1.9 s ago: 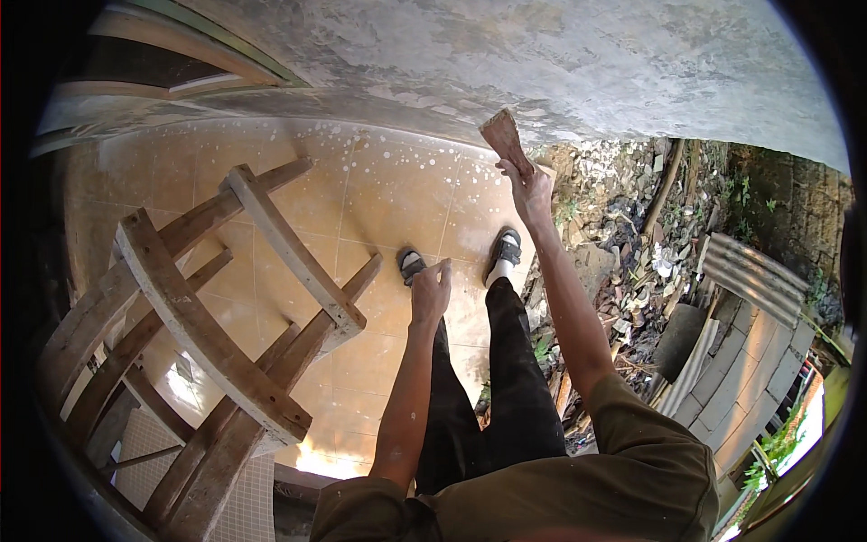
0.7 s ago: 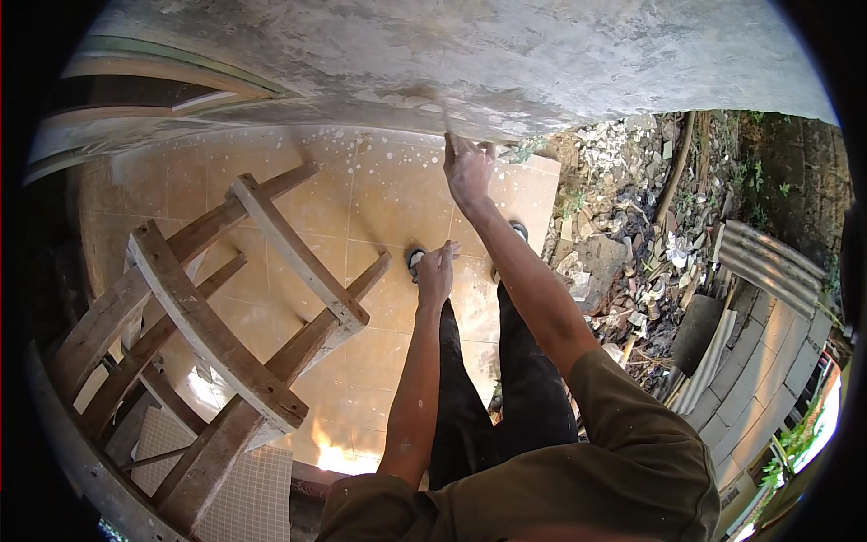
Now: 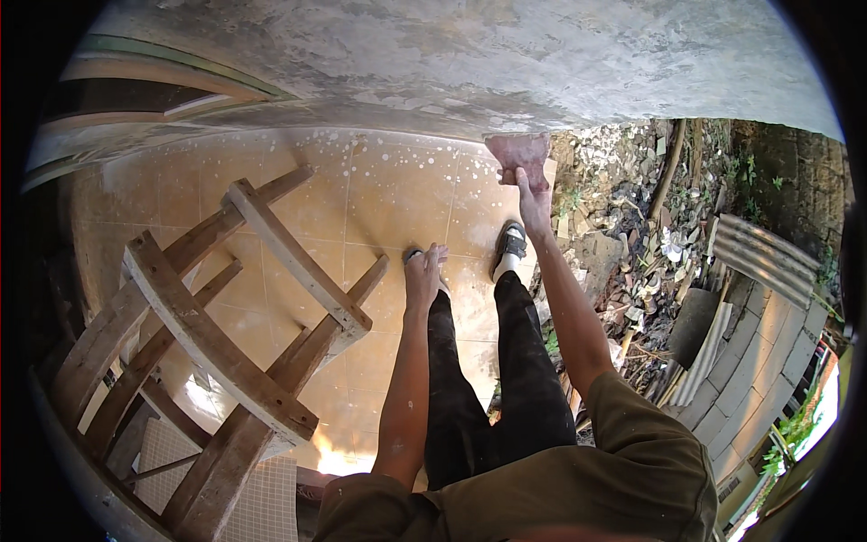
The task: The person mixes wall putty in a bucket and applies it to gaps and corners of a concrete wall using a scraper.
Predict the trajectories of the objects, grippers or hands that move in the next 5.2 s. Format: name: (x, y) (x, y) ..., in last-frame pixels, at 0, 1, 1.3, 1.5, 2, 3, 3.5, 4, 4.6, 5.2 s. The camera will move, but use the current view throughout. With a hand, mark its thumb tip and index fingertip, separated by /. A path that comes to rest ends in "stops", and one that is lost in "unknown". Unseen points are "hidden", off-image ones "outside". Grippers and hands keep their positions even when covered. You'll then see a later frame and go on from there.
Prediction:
red plastic putty scraper: (519, 154) (538, 123) (571, 135) (540, 129) (528, 138) (494, 107) (475, 129) (522, 115) (473, 132) (451, 103)
left hand: (433, 243)/(442, 248) (440, 233)/(452, 238) (459, 222)/(468, 228) (463, 223)/(473, 228) (464, 242)/(473, 249) (445, 228)/(456, 234) (431, 228)/(445, 232) (438, 197)/(454, 194) (460, 150)/(460, 164) (436, 131)/(441, 128)
right hand: (516, 167)/(507, 168) (546, 122)/(540, 117) (569, 153)/(555, 145) (537, 133)/(522, 135) (529, 137)/(520, 138) (490, 110)/(479, 114) (471, 134)/(462, 142) (511, 137)/(506, 131) (470, 134)/(464, 140) (448, 120)/(430, 124)

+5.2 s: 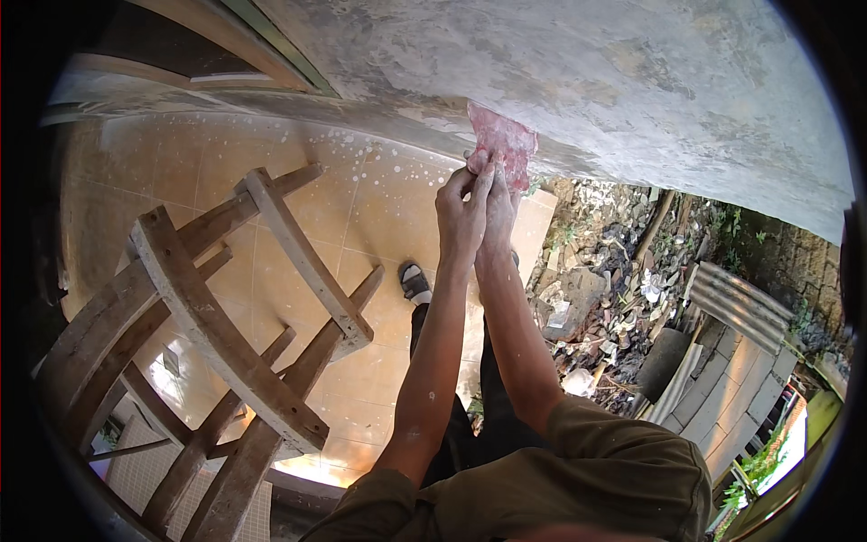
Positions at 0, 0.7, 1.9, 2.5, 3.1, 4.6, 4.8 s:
red plastic putty scraper: (501, 144) (459, 137) (426, 112) (410, 129) (462, 244) hidden hidden
left hand: (485, 168)/(485, 164) (438, 152)/(440, 161) (400, 130)/(405, 134) (386, 144)/(388, 156) (429, 294)/(426, 277) unknown
right hand: (496, 159)/(478, 159) (447, 141)/(435, 147) (412, 121)/(407, 122) (399, 136)/(390, 146) (457, 283)/(440, 284) unknown

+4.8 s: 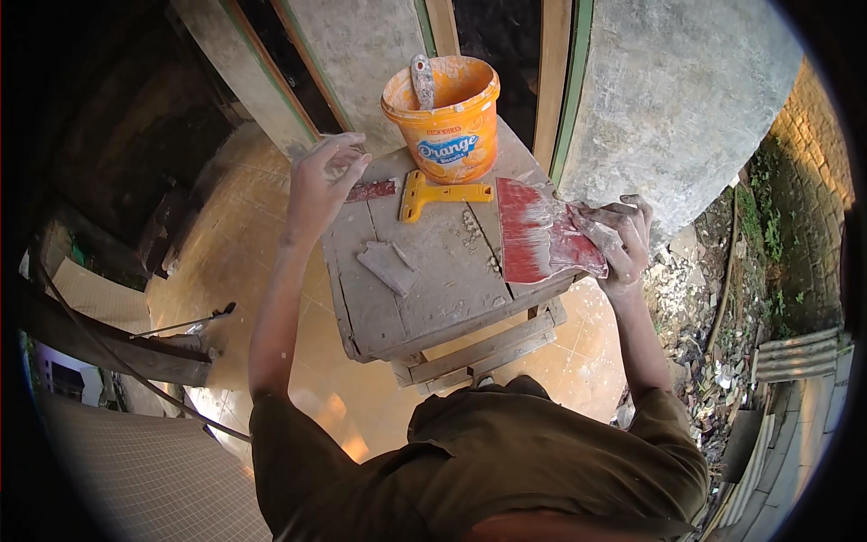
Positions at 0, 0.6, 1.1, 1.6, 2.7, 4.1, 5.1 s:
red plastic putty scraper: (540, 233) (586, 100) (473, 95) (436, 114) (474, 132) (468, 138) (511, 104)
orange plastic bucket: (444, 118) (444, 119) (457, 125) (457, 130) (486, 144) (469, 129) (480, 147)
putty-crusted mixing knife: (423, 81) (423, 81) (444, 92) (410, 125) (451, 152) (421, 120) (441, 115)
left hand: (365, 160)/(360, 142) (419, 141)/(389, 97) (428, 181)/(393, 129) (428, 191)/(388, 141) (438, 168)/(442, 131) (418, 124)/(415, 87) (447, 121)/(434, 84)
right hand: (583, 245)/(581, 216) (625, 135)/(626, 122) (520, 68)/(504, 44) (487, 87)/(457, 74) (503, 115)/(484, 115) (511, 121)/(491, 118) (532, 64)/(502, 42)

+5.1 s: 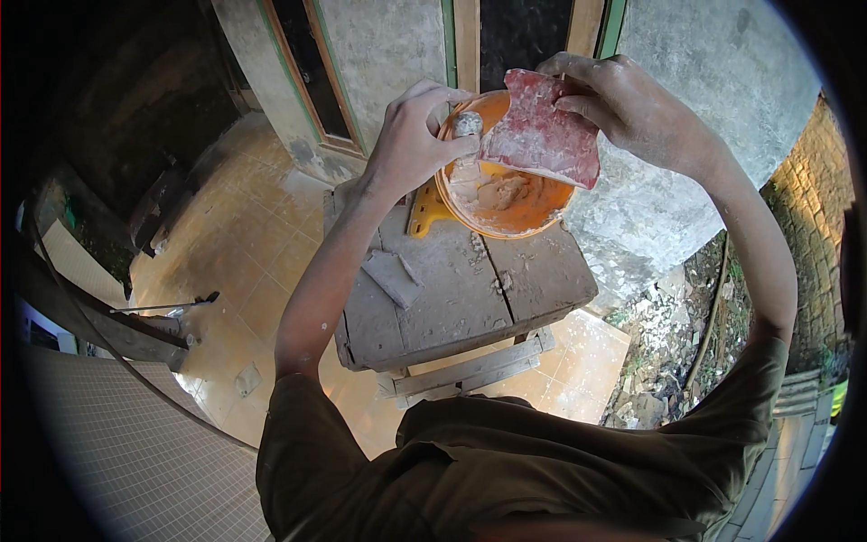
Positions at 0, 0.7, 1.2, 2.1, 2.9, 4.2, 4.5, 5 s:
red plastic putty scraper: (542, 133) (578, 166) (576, 180) (577, 180) (578, 194) (566, 180) (628, 190) (646, 292)
orange plastic bucket: (501, 169) (526, 177) (531, 181) (537, 179) (538, 188) (516, 154) (486, 138) (467, 160)
putty-crusted mixing knife: (467, 133) (513, 142) (535, 148) (543, 145) (560, 158) (490, 126) (452, 112) (443, 103)
left hand: (473, 139)/(465, 101) (528, 154)/(511, 118) (549, 159)/(533, 123) (554, 154)/(534, 122) (572, 168)/(555, 134) (513, 124)/(480, 96) (461, 89)/(444, 90) (413, 67)/(396, 50)
right hand: (568, 98)/(543, 72) (596, 136)/(592, 114) (576, 149)/(580, 140) (559, 151)/(564, 146) (571, 167)/(559, 142) (584, 159)/(573, 159) (653, 185)/(640, 176) (657, 304)/(653, 296)

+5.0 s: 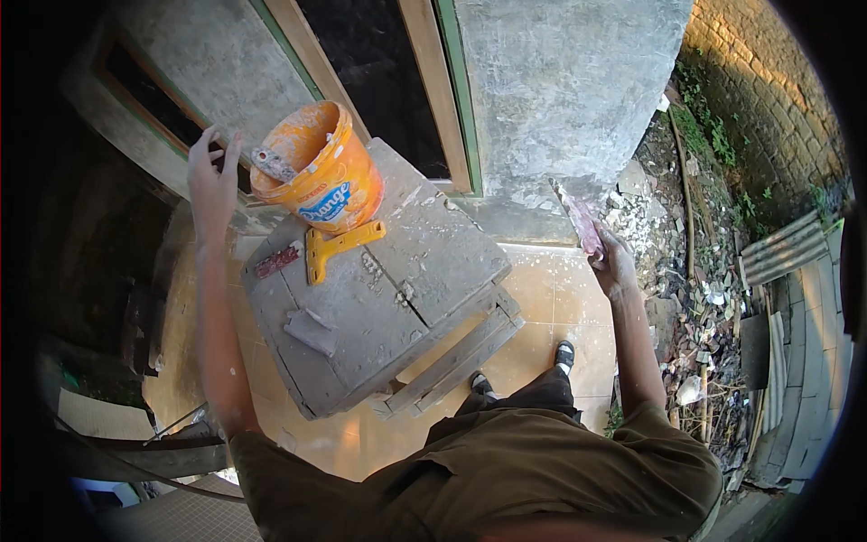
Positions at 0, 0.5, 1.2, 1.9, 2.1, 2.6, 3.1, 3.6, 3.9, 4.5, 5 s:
red plastic putty scraper: (581, 221) (593, 238) (525, 211) (483, 164) (494, 161) (476, 180) (474, 166) (474, 158) (484, 158) (508, 159) (486, 165)
left hand: (233, 140)/(217, 130) (563, 311)/(558, 291) (533, 225)/(538, 226) (507, 172)/(490, 169) (514, 167)/(496, 162) (489, 187)/(479, 190) (480, 167)/(473, 165) (491, 159)/(482, 159) (502, 163)/(489, 161) (517, 155)/(503, 161) (488, 173)/(487, 173)
right hand: (598, 229)/(591, 222) (617, 241)/(615, 236) (581, 207)/(579, 199) (549, 193)/(546, 188) (555, 204)/(549, 199) (540, 198)/(533, 192) (522, 194)/(517, 185) (492, 185)/(491, 181) (500, 186)/(499, 178) (526, 173)/(528, 171) (522, 175)/(520, 171)

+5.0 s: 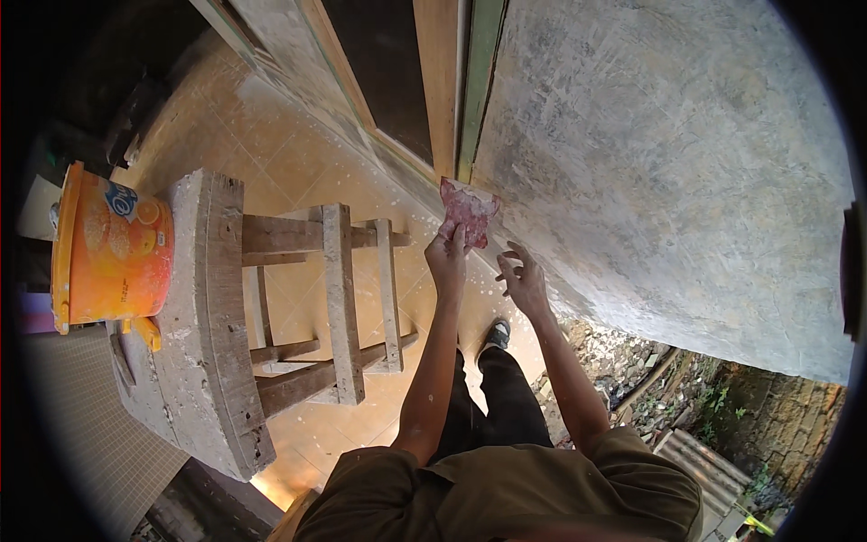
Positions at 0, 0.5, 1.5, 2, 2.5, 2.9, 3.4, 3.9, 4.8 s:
red plastic putty scraper: (469, 211) (494, 219) (514, 158) (483, 207) (519, 159) (491, 221) (501, 173) (486, 192) (486, 202)
left hand: (460, 227)/(463, 221) (478, 248)/(466, 220) (496, 159)/(492, 152) (472, 204)/(464, 201) (498, 160)/(494, 152) (479, 222)/(472, 221) (486, 171)/(481, 166) (474, 182)/(469, 184) (470, 194)/(446, 190)
right hand: (500, 261)/(508, 246) (480, 245)/(484, 240) (508, 184)/(502, 193) (479, 221)/(471, 231) (512, 183)/(501, 192) (486, 236)/(481, 246) (495, 190)/(487, 201) (492, 199)/(483, 207) (486, 208)/(476, 221)

